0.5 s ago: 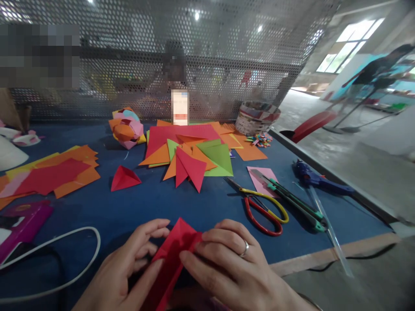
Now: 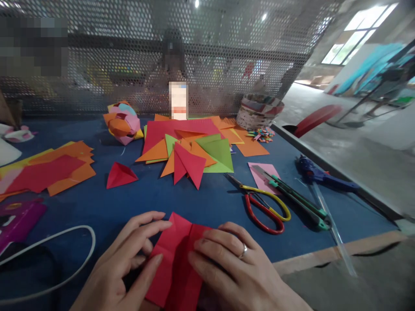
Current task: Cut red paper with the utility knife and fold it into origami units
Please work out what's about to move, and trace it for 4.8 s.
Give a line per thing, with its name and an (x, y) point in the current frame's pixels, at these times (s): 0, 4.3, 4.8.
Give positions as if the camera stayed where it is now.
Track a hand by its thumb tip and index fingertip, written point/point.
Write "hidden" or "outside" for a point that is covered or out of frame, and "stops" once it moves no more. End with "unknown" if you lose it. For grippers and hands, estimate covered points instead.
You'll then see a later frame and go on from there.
red square origami paper: (178, 259) (177, 232) (181, 236)
left hand: (156, 248)/(171, 226) (135, 248)/(148, 218) (129, 268)/(157, 258)
right hand: (202, 265)/(188, 261) (191, 253)/(178, 250) (190, 265)/(178, 261)

